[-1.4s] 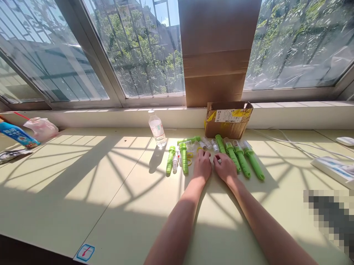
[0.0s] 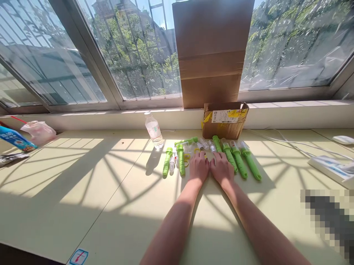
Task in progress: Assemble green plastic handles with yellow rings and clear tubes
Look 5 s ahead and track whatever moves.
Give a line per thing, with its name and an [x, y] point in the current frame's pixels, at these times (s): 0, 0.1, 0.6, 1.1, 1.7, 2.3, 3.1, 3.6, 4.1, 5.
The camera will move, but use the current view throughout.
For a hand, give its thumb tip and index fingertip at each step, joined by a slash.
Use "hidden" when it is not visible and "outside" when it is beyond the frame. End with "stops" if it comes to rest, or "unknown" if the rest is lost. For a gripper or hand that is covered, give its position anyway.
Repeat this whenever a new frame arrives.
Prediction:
green plastic handle: [218, 146] [218, 146] [218, 151] [218, 152] [219, 146] [209, 153] [205, 157] stops
left hand: [205, 159]/[205, 155] [204, 159]/[205, 155] [205, 157]/[204, 154] [205, 157]/[204, 152] [201, 156]/[203, 152] [196, 153]/[198, 151] [190, 150]/[192, 151] [194, 151]/[195, 150] [187, 150]/[190, 150] [191, 149]/[195, 153]
right hand: [213, 159]/[212, 153] [212, 160]/[213, 153] [217, 159]/[219, 158] [217, 160]/[219, 156] [219, 156]/[222, 147] [218, 162]/[216, 156] [217, 165]/[212, 159] stops

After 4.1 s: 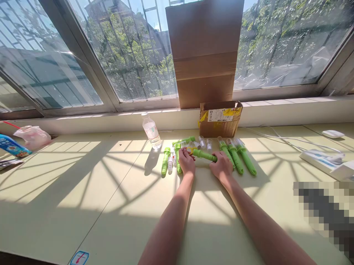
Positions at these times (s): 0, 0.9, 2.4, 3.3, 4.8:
green plastic handle: [205, 155] [204, 155] [202, 173] [209, 159] [210, 157]
yellow ring: [191, 151] [191, 150] [206, 154] [214, 152] [216, 152]
left hand: [185, 150]/[188, 149] [189, 148]/[193, 152] [211, 163]/[209, 155] [210, 160]/[211, 155] [206, 162]/[208, 152]
right hand: [216, 163]/[211, 157] [216, 161]/[211, 156] [205, 156]/[209, 158] [212, 149]/[214, 153] [216, 151]/[216, 154]

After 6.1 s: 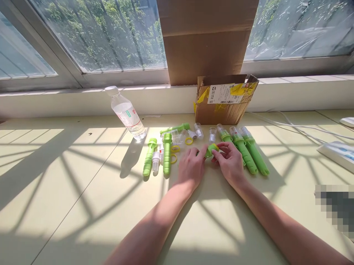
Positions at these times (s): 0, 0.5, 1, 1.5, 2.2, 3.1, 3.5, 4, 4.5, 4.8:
green plastic handle: [210, 152] [210, 155] [210, 152] [208, 149] [204, 148] [202, 154] stops
yellow ring: [216, 146] [216, 148] [217, 146] [217, 144] [214, 143] [212, 150] [214, 154] [213, 153] stops
left hand: [203, 157]/[207, 145] [203, 159]/[210, 146] [206, 158]/[208, 144] [205, 155]/[205, 151] [202, 153]/[203, 149] [197, 156]/[199, 156] [197, 159]/[199, 159] [197, 156]/[195, 160] [193, 159]/[196, 159] [195, 160]/[196, 157]
right hand: [212, 149]/[217, 147] [213, 149]/[220, 151] [213, 150]/[221, 150] [210, 152]/[220, 148] [209, 153]/[216, 146] [215, 150]/[210, 152] [216, 155]/[209, 150] [216, 155]/[211, 150] [214, 154]/[210, 148] [213, 155]/[208, 148]

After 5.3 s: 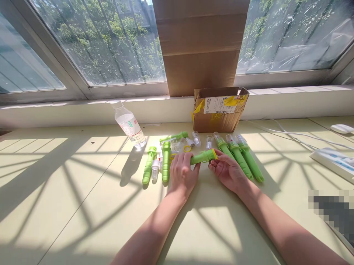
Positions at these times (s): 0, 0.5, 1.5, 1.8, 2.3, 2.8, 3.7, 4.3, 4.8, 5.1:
left hand: [195, 161]/[193, 158] [192, 167]/[191, 168] [200, 164]/[195, 162] [202, 165]/[196, 163] [206, 166]/[197, 167] [207, 165]/[194, 171] [204, 162]/[199, 166] [205, 162]/[199, 169] [205, 161]/[196, 172] [205, 161]/[196, 172]

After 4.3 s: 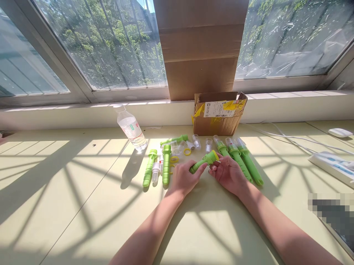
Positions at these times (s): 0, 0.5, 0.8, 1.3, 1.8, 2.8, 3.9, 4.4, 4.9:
left hand: [205, 165]/[199, 172] [205, 164]/[197, 175] [205, 164]/[196, 175] [207, 167]/[200, 170] [205, 165]/[203, 169] [204, 164]/[203, 163] [203, 164]/[200, 163] [204, 165]/[201, 168] [205, 165]/[200, 165]

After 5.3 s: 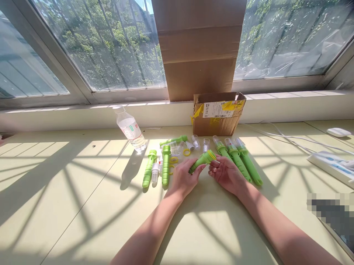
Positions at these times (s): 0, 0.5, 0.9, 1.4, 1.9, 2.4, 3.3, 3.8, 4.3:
left hand: [203, 165]/[201, 164] [206, 168]/[201, 167] [204, 166]/[198, 171] [203, 164]/[202, 171] [205, 167]/[198, 165] [203, 165]/[200, 165] [205, 168]/[198, 169] [203, 166]/[202, 166] [205, 168]/[198, 169]

